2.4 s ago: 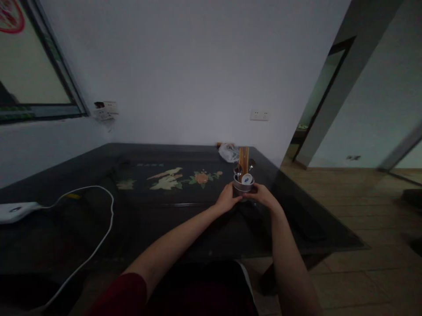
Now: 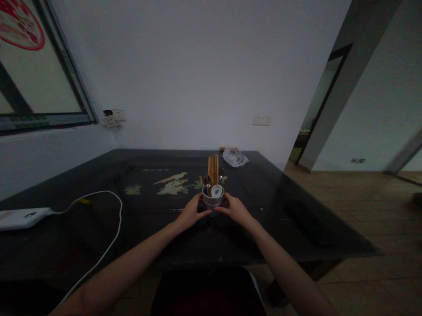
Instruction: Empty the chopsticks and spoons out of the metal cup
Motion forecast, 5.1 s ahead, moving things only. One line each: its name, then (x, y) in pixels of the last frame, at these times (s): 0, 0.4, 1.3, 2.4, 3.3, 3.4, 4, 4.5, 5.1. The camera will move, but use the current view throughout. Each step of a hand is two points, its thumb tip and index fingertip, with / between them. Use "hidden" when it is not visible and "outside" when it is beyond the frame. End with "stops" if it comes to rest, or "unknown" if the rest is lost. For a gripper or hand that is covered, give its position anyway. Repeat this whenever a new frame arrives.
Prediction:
metal spoons: (206, 181) (207, 181) (207, 181) (205, 182) (205, 180) (203, 174) (174, 185) (169, 194) (168, 197)
white ceramic spoon: (217, 191) (217, 192) (217, 192) (216, 192) (215, 192) (215, 192) (215, 192) (213, 192) (184, 183)
left hand: (210, 212)/(207, 196) (210, 212)/(207, 194) (202, 196)/(200, 186) (208, 189)/(206, 187) (210, 184)/(207, 185) (208, 178)/(206, 178) (178, 178)/(176, 184) (173, 188)/(170, 193) (172, 193)/(168, 196)
right hand: (215, 209)/(219, 201) (216, 212)/(219, 202) (229, 204)/(226, 199) (218, 188)/(220, 187) (217, 188)/(220, 188) (217, 188)/(220, 188) (218, 187)/(220, 188) (217, 186)/(219, 187) (187, 169)/(190, 170)

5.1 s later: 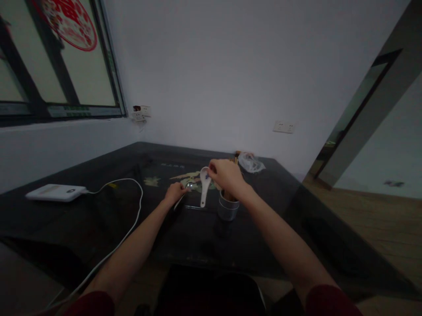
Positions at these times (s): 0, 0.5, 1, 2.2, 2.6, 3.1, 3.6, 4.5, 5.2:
metal spoons: (184, 193) (181, 195) (182, 193) (182, 197) (182, 194) (192, 188) stops
white ceramic spoon: (205, 183) (188, 198) (192, 197) hidden (197, 199) stops
left hand: (188, 190)/(184, 193) (186, 191)/(183, 193) (187, 191)/(183, 193) (186, 192)/(183, 191) (188, 189)/(184, 189) (223, 181)/(222, 180) (229, 183)/(227, 183) (231, 184)/(227, 186) (226, 175)/(223, 179)
right hand: (210, 169)/(212, 170) (194, 187)/(193, 186) (196, 186)/(196, 184) (190, 186)/(188, 187) (219, 196)/(217, 203) (239, 189)/(238, 189) (232, 187)/(234, 189) stops

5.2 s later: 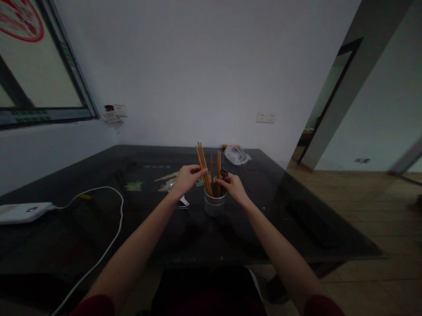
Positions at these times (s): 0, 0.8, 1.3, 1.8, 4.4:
bunch of wooden chopsticks: (204, 170) (160, 184) (156, 197) (158, 201) (147, 209)
wooden chopsticks with a metal spoon: (219, 174) (226, 144) (167, 183) (171, 191) (165, 204)
left hand: (208, 170)/(206, 174) (165, 175)/(162, 179) (165, 188)/(157, 192) (166, 189)/(163, 194) (158, 193)/(157, 192)
right hand: (216, 181)/(220, 184) (222, 148)/(222, 154) (164, 179)/(168, 184) (170, 185)/(173, 185) (162, 188)/(167, 175)

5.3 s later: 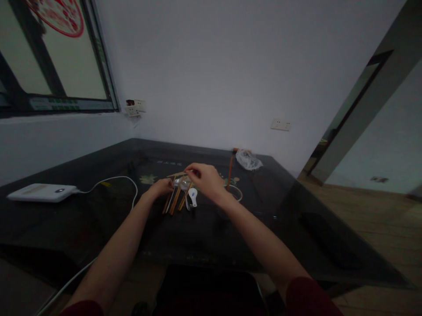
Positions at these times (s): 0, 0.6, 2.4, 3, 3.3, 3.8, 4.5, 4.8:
metal cup: (235, 196) (235, 196) (235, 196) (235, 196) (233, 202) (221, 182) (164, 176) (162, 178)
single wooden chopstick: (230, 174) (226, 177) hidden (189, 203) stops
left hand: (172, 190)/(173, 188) (178, 189)/(176, 190) (180, 183)/(179, 184) (218, 212)/(218, 196) (227, 215)/(224, 200) (215, 196)/(212, 178) (163, 188)/(159, 178) (162, 190)/(158, 180)
right hand: (189, 171)/(185, 172) (223, 175)/(226, 178) (178, 210)/(170, 213) (241, 212)/(240, 201) (233, 218)/(233, 202) (220, 199)/(221, 185) (169, 188)/(167, 180) (170, 189)/(166, 182)

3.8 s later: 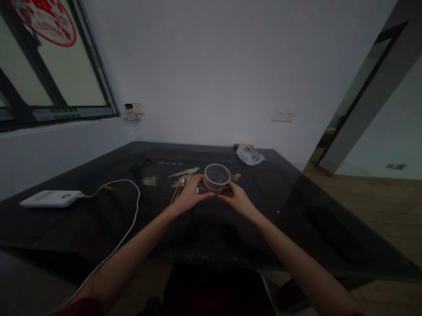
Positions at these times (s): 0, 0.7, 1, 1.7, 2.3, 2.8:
metal cup: (216, 180) (162, 176) (161, 179) stops
left hand: (213, 194)/(210, 176) (163, 188)/(159, 179) (162, 190)/(159, 181) (162, 192)/(158, 179) (191, 176)/(193, 180) (234, 195)/(235, 201)
right hand: (219, 196)/(219, 183) (169, 188)/(167, 180) (170, 189)/(166, 182) (171, 190)/(167, 185) (212, 182)/(208, 184) (229, 188)/(220, 191)

